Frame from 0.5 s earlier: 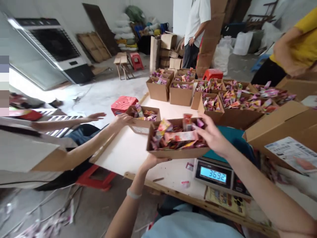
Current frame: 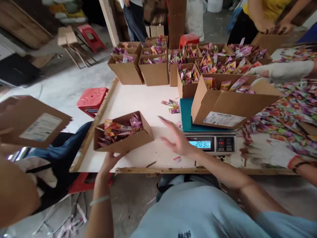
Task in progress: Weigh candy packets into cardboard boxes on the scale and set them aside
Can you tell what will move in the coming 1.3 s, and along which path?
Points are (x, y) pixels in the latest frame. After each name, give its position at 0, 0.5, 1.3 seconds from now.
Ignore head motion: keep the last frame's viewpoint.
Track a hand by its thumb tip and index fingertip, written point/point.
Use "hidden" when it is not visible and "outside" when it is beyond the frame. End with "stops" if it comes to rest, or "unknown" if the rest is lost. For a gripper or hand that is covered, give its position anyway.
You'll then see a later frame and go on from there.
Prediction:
cardboard box of candy packets: (139, 129) (124, 133) (124, 133)
right hand: (162, 136)/(161, 120) (277, 119)/(285, 117) (259, 73)/(267, 62)

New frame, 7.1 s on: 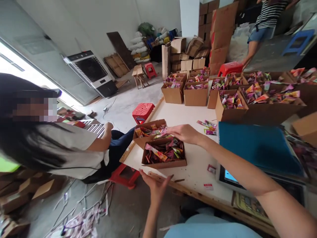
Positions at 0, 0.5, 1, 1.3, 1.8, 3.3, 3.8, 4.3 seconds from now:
cardboard box of candy packets: (164, 153) (156, 141) (150, 133) stops
cardboard box of candy packets: hidden outside outside outside outside (218, 145) (145, 143) (156, 137)
right hand: (170, 133)/(168, 135) outside outside outside outside (239, 131)/(230, 133) (161, 140)/(155, 129) outside

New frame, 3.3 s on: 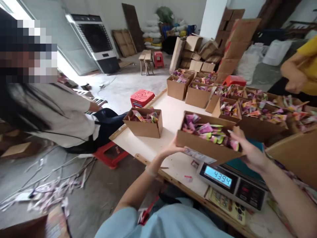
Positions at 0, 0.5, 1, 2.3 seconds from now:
cardboard box of candy packets: (208, 138) (140, 124) (153, 120) (153, 120)
cardboard box of candy packets: (296, 155) (296, 155) (296, 155) (265, 136)
right hand: (228, 131)/(219, 132) (157, 124)/(154, 114) outside (266, 121)/(265, 121)

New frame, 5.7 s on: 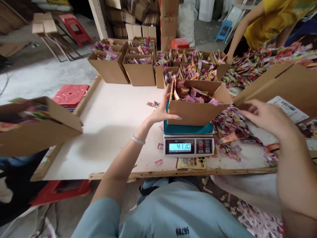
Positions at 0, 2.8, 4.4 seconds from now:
cardboard box of candy packets: (197, 102) (77, 133) (77, 133)
cardboard box of candy packets: (277, 91) (277, 91) (199, 101)
left hand: (180, 119)/(169, 82) (118, 108)/(91, 92) (182, 116)/(169, 77)
right hand: (237, 104)/(240, 101) (215, 120)/(223, 117) unknown

